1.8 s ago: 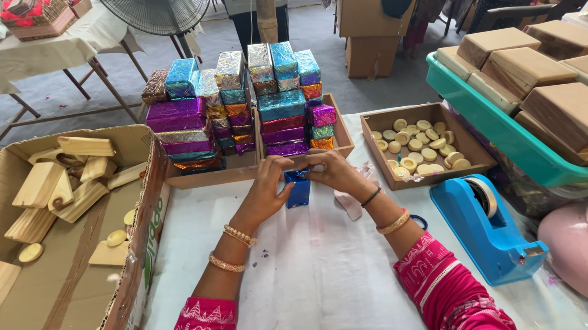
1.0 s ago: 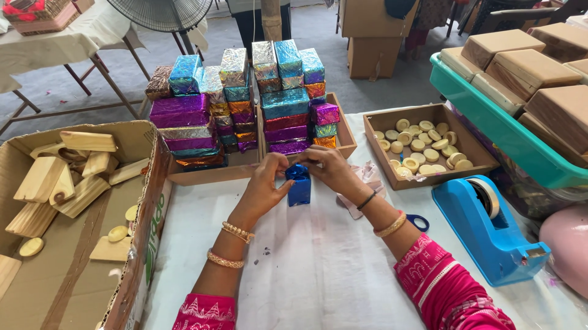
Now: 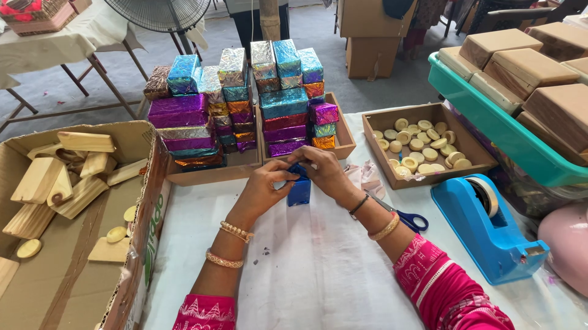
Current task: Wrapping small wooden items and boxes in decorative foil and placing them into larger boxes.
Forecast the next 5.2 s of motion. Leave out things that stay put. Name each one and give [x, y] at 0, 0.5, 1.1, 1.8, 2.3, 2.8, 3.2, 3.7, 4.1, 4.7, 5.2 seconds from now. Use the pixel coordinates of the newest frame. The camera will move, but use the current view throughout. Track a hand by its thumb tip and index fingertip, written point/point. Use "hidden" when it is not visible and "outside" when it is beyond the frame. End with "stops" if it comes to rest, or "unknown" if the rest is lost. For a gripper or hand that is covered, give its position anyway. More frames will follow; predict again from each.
left hand: [293, 185]/[297, 176] [294, 185]/[298, 176] [294, 183]/[291, 165] [290, 186]/[290, 181] [291, 186]/[291, 183] [291, 183]/[291, 164] [292, 184]/[292, 174] [291, 184]/[290, 179] [296, 177]/[292, 163] stops
right hand: [299, 166]/[292, 158] [304, 169]/[296, 156] [313, 172]/[301, 159] [306, 188]/[297, 170] [298, 166]/[298, 165] [303, 186]/[296, 175] [303, 183]/[299, 174] [298, 177]/[298, 165] [296, 179]/[296, 166] [312, 159]/[307, 155] [302, 180]/[297, 172]

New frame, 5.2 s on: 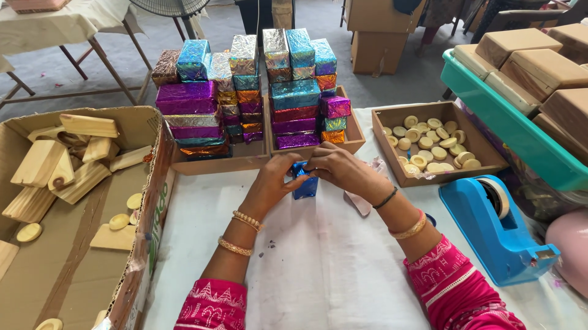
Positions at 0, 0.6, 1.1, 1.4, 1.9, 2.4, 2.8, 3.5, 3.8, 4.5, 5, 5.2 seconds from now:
piece of clear tape: hidden hidden hidden hidden hidden hidden [536, 242] [554, 260] [526, 276] [313, 179] stops
right hand: [310, 177]/[306, 169] [312, 176]/[306, 166] [313, 184]/[308, 169] [310, 185]/[306, 170] [377, 195]/[378, 175] [541, 244]/[538, 240] [539, 233]/[537, 233] [561, 268]/[562, 262] [530, 281]/[531, 281] [315, 185]/[319, 185] [308, 180]/[317, 181] [310, 178]/[321, 180]

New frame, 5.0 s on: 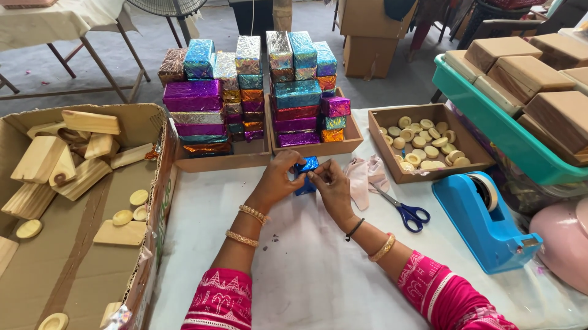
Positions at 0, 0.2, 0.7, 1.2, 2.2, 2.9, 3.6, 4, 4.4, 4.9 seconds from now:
blue foil-wrapped box: [306, 175] [307, 175] [306, 177] [310, 175] [315, 174] [302, 141] [219, 52] [228, 58] [228, 62] [229, 56]
left hand: [304, 173]/[301, 163] [303, 175]/[301, 164] [309, 175]/[302, 162] [313, 180]/[310, 157] [303, 161]/[303, 147] [290, 150]/[288, 141] [212, 55]/[205, 52] [217, 53]/[213, 58] [223, 59]/[205, 56] [237, 75]/[221, 56]
right hand: [309, 174]/[318, 175] [310, 172]/[321, 174] [311, 177]/[317, 158] [330, 165]/[319, 172] [327, 181]/[319, 157] [311, 150]/[317, 133] [300, 167]/[297, 168] [296, 171]/[295, 172] [296, 170]/[295, 174] [297, 172]/[297, 177]

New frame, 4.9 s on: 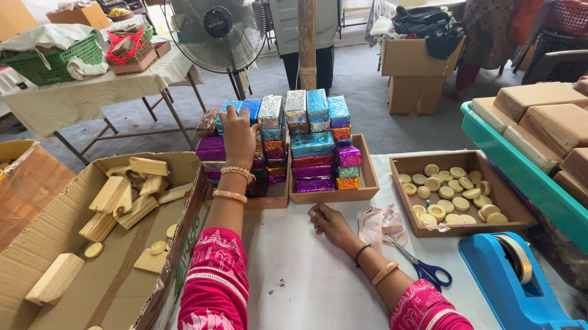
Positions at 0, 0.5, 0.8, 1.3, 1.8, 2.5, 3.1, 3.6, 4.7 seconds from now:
left hand: [258, 125]/[245, 111] [281, 178]/[277, 176] [308, 264]/[297, 235] outside/[302, 304] outside/[258, 325] outside [37, 265]/[34, 273] [153, 178]/[158, 163] [142, 149]/[127, 143]
right hand: [312, 213]/[312, 217] [311, 214]/[313, 217] [311, 218]/[312, 217] [312, 223]/[312, 220] [312, 222]/[312, 219] [313, 222]/[312, 218] [316, 225]/[313, 219] [319, 232]/[317, 226] [313, 231]/[311, 226]

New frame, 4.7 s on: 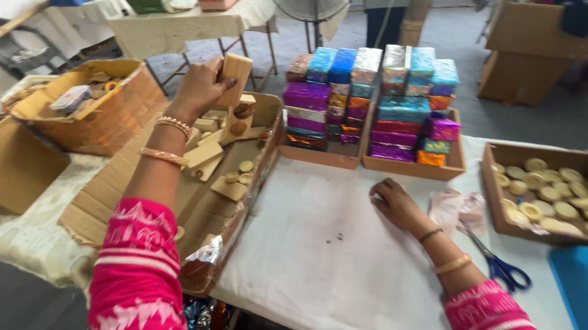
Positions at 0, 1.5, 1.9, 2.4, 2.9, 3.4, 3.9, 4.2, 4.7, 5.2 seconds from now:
wooden box with swivel lid: [236, 94] [362, 198] [360, 193] [388, 225] [366, 200] [366, 201] [376, 203] stops
pale pink cloth: [457, 211] [388, 210] [376, 212] [376, 185] [413, 212] hidden hidden hidden hidden hidden
left hand: [234, 81]/[222, 73] [345, 178]/[338, 177] [347, 177]/[338, 175] [369, 190]/[378, 181] [352, 180]/[345, 172] [349, 181]/[332, 159] [487, 177]/[486, 174] [510, 190]/[520, 183] [506, 224]/[520, 210] [525, 221]/[535, 215]
right hand: [376, 199]/[375, 194] [386, 205]/[392, 200] [369, 215]/[374, 207] [376, 190]/[371, 169] [406, 222]/[407, 207] [406, 211]/[413, 199] [403, 204]/[408, 191] [403, 202]/[408, 191] [393, 207]/[404, 196] [392, 207]/[401, 200]

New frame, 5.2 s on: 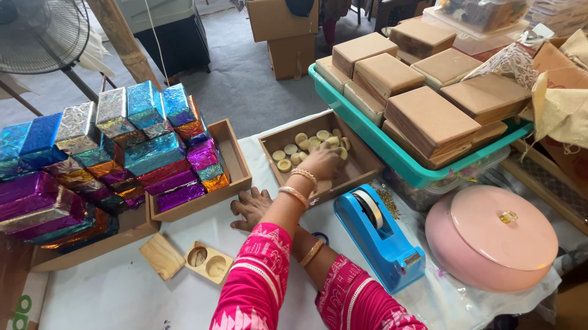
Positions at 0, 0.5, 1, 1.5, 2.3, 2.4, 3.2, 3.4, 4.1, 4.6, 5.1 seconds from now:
left hand: [336, 174]/[339, 165] [302, 159]/[309, 153] [288, 153]/[295, 148] [296, 197]/[302, 179] [307, 175]/[308, 174] [304, 172]/[304, 171] [309, 168]/[311, 164] [314, 167]/[315, 161] [363, 160]/[368, 151] [346, 171]/[353, 161] [349, 165]/[355, 157]
right hand: [232, 229]/[239, 216] [237, 218]/[233, 205] [237, 208]/[236, 202] [235, 224]/[234, 213] [235, 229]/[239, 215] stops

